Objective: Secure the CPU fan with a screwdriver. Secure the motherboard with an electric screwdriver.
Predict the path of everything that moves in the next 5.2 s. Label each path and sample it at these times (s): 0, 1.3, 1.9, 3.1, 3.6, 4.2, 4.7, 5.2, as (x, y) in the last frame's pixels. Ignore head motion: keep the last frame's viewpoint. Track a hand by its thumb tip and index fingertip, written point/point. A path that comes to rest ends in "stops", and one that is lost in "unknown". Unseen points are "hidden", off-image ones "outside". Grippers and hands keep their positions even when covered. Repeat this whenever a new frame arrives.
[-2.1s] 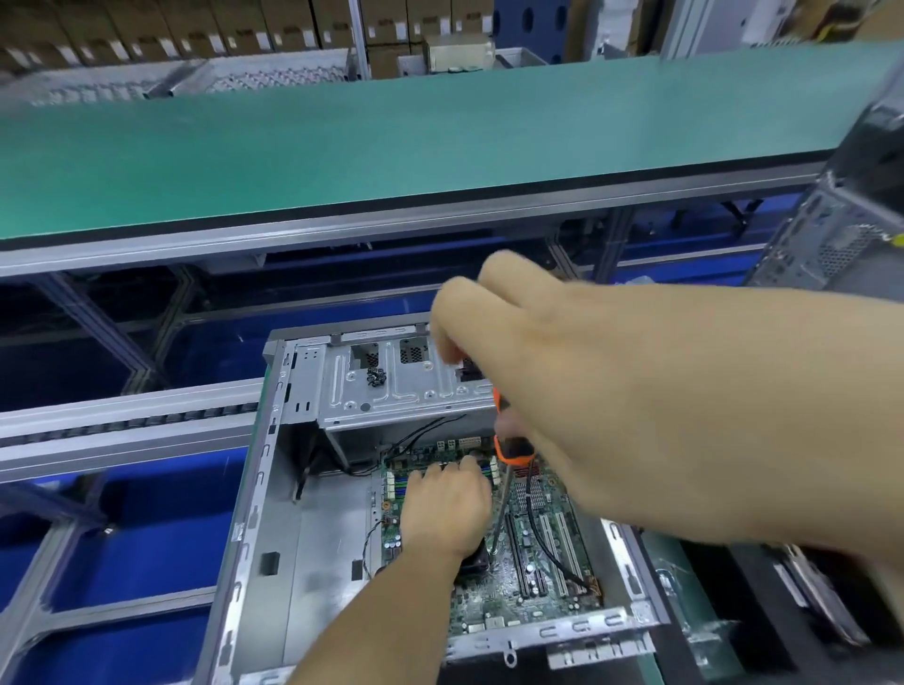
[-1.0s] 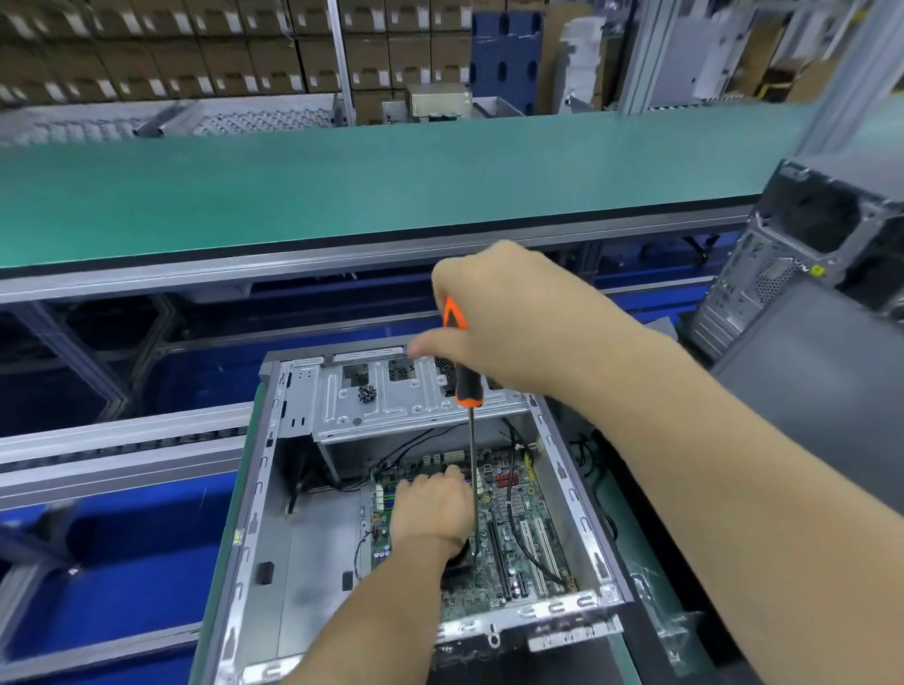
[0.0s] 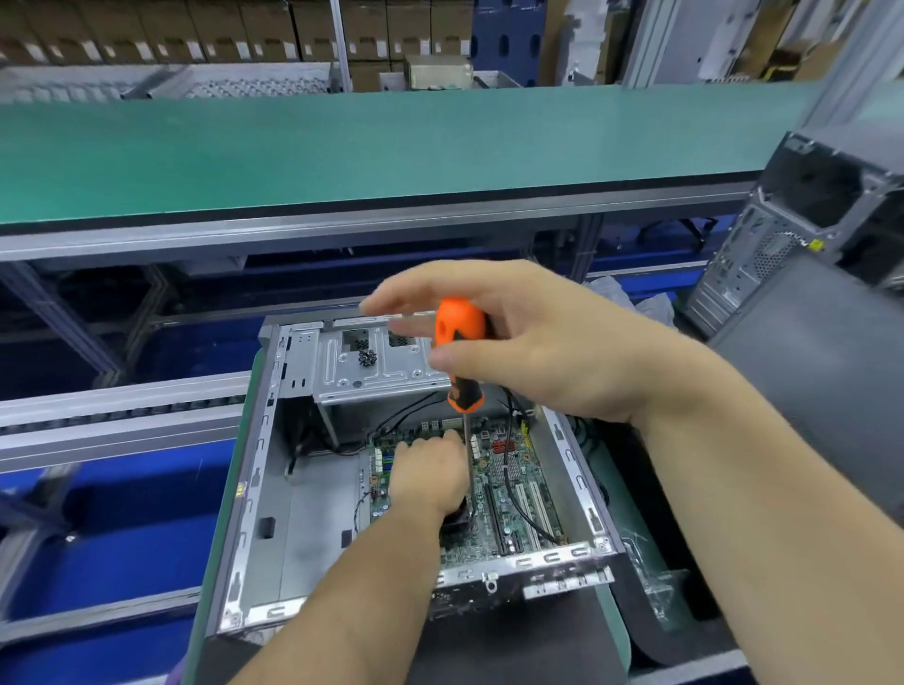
orange and black screwdriver: (465, 390) (521, 338) (700, 163) hidden hidden hidden hidden hidden
left hand: (450, 451)/(449, 457) (449, 519)/(428, 464) (473, 453)/(462, 434) (488, 467)/(486, 475) (282, 559)/(281, 522) outside outside outside
right hand: (426, 358)/(372, 325) (492, 341)/(516, 377) (669, 151)/(676, 223) (578, 394)/(572, 406) (253, 541)/(238, 529) outside outside outside

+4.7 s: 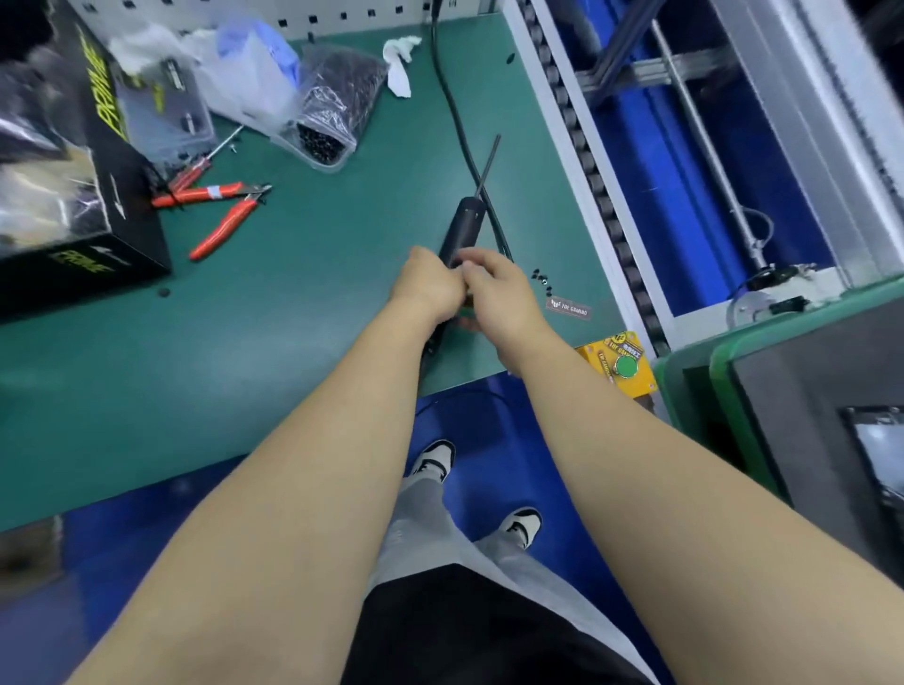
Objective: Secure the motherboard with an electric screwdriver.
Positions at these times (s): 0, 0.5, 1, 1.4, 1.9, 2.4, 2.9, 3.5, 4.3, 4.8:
black corded electric screwdriver: (456, 247) (717, 283) outside outside outside outside hidden hidden outside outside
left hand: (465, 270)/(441, 273) (834, 222)/(800, 232) outside outside outside outside outside outside outside outside
right hand: (470, 273)/(453, 260) (759, 231)/(789, 200) outside unknown

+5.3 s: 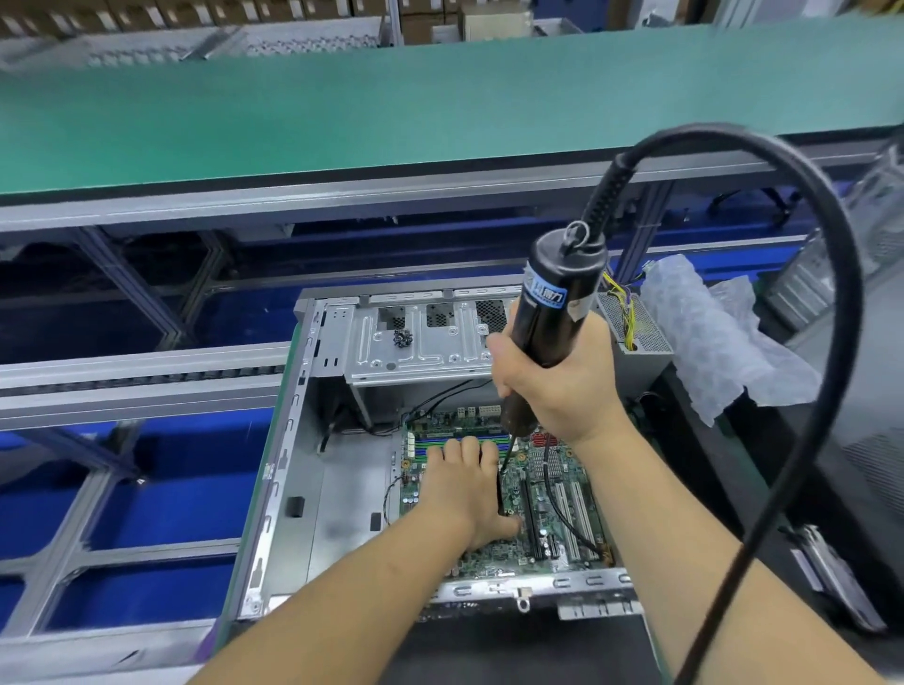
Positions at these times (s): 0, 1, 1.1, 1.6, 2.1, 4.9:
black corded electric screwdriver: (547, 325) (537, 325) (543, 327) (612, 342) (615, 357) hidden
left hand: (519, 514)/(484, 435) (521, 514)/(486, 436) (521, 515)/(486, 435) (518, 539)/(493, 427) (501, 532)/(490, 434) (496, 448)/(489, 431)
right hand: (489, 333)/(511, 349) (472, 338)/(496, 351) (476, 337)/(500, 349) (539, 340)/(560, 370) (538, 349)/(560, 383) unknown

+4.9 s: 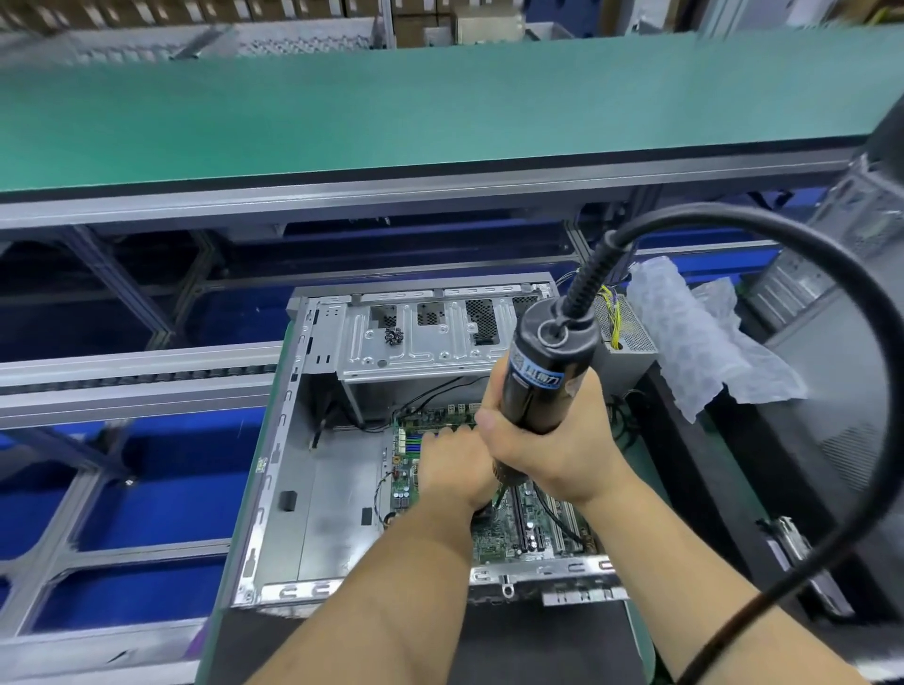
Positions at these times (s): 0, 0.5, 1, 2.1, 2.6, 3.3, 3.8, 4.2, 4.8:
black corded electric screwdriver: hidden hidden (581, 381) (445, 381) (434, 382) (420, 382) (389, 370) (387, 385) (432, 353)
left hand: (484, 443)/(478, 427) (472, 437)/(467, 421) (461, 453)/(448, 438) (418, 531)/(400, 528) stops

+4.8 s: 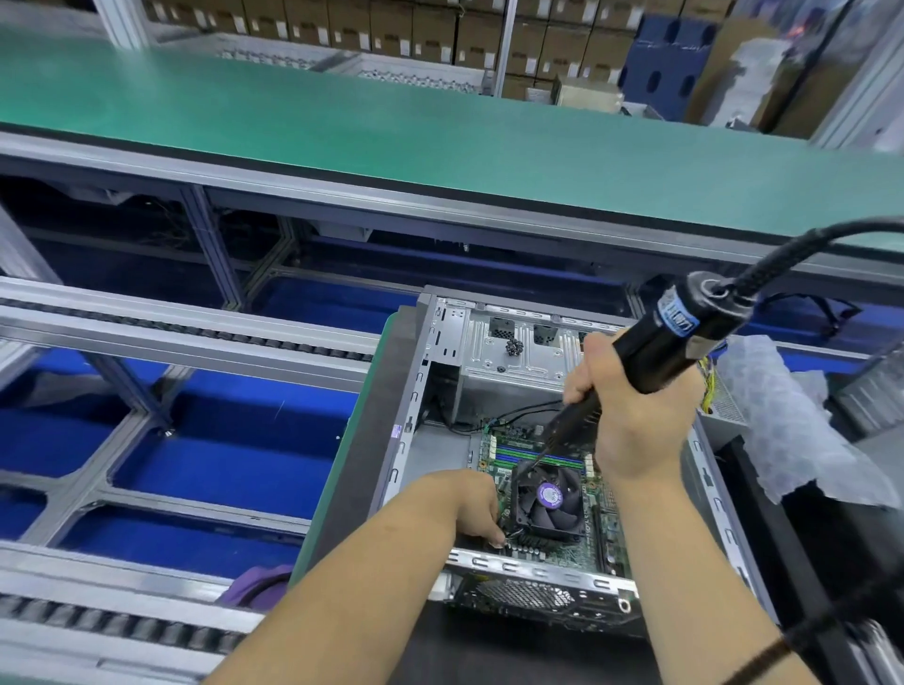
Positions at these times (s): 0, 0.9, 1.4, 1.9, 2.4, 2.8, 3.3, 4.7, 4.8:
black corded electric screwdriver: (647, 360) (620, 342) (585, 338) (564, 337) (576, 335) (683, 354) (775, 356) (666, 398) (635, 376)
left hand: (503, 535)/(480, 531) (504, 534)/(481, 531) (506, 534)/(480, 532) (507, 534)/(479, 532) (507, 534)/(479, 533) (504, 538)/(486, 513) (666, 376)/(651, 469) (604, 426)/(641, 408) (569, 397)/(602, 385)
right hand: (589, 329)/(581, 372) (577, 315)/(570, 360) (530, 330)/(544, 362) (518, 330)/(530, 362) (523, 325)/(537, 356) (649, 321)/(648, 341) (737, 350)/(740, 328) (714, 460)/(699, 408) (778, 429)/(779, 402)

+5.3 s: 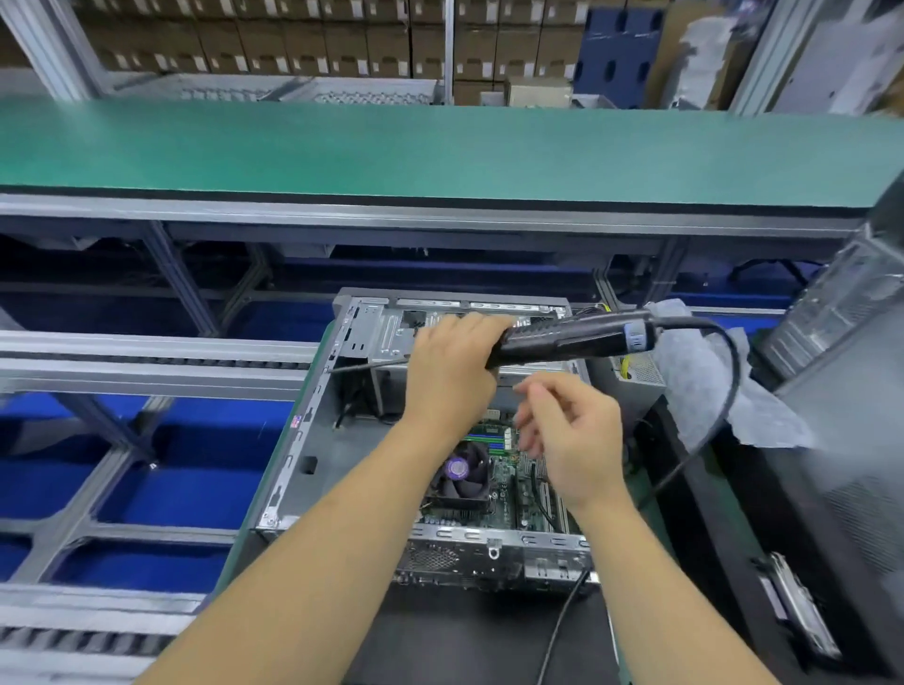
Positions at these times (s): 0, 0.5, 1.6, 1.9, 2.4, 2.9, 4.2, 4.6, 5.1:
black corded electric screwdriver: (544, 342) (664, 411) (577, 352) (574, 335) (569, 315) (589, 315) (562, 305) (553, 306) (543, 308)
left hand: (477, 367)/(503, 323) (560, 409)/(573, 367) (407, 328)/(417, 331) (409, 325)/(425, 333) (411, 327)/(420, 332) (406, 344)/(407, 345) (424, 423)/(431, 406) stops
right hand: (531, 387)/(516, 391) (590, 381)/(605, 372) (543, 333)/(549, 335) (534, 318)/(546, 322) (530, 300)/(541, 303) (545, 296)/(553, 300) (562, 271)/(550, 296) (550, 275)/(539, 299) (534, 276)/(526, 299)

